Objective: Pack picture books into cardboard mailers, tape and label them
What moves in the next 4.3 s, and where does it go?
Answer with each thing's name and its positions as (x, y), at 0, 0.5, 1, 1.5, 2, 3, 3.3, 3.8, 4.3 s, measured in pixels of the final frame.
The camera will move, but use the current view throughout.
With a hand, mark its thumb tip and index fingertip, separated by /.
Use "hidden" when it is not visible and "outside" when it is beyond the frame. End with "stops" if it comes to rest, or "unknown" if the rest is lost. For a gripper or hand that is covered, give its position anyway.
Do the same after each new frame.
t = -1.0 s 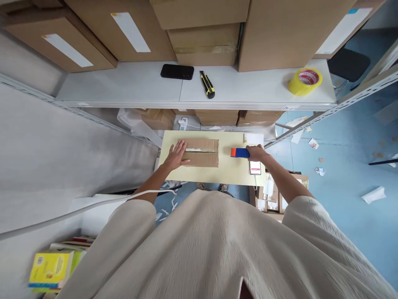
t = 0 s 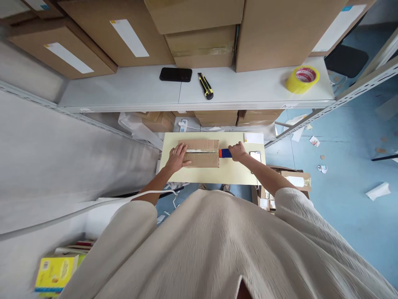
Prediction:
brown cardboard mailer: (198, 153) (198, 153) (199, 153) (199, 154) (198, 153) (192, 153) (191, 149) stops
orange and blue tape dispenser: (226, 153) (228, 154) (238, 154) (235, 156) (232, 159) (230, 154) (236, 156) (237, 156) (224, 144)
left hand: (189, 160)/(187, 146) (190, 160)/(187, 146) (191, 160)/(187, 145) (189, 164)/(187, 149) (186, 163)/(185, 152) (196, 167)/(200, 156) (193, 163)/(198, 153) (191, 163)/(197, 151) (197, 159)/(198, 148)
right hand: (235, 157)/(231, 151) (233, 160)/(233, 153) (239, 160)/(240, 157) (234, 162)/(235, 155) (212, 165)/(214, 151) (229, 158)/(228, 155) (238, 164)/(240, 161) (240, 163)/(239, 161) (231, 144)/(232, 147)

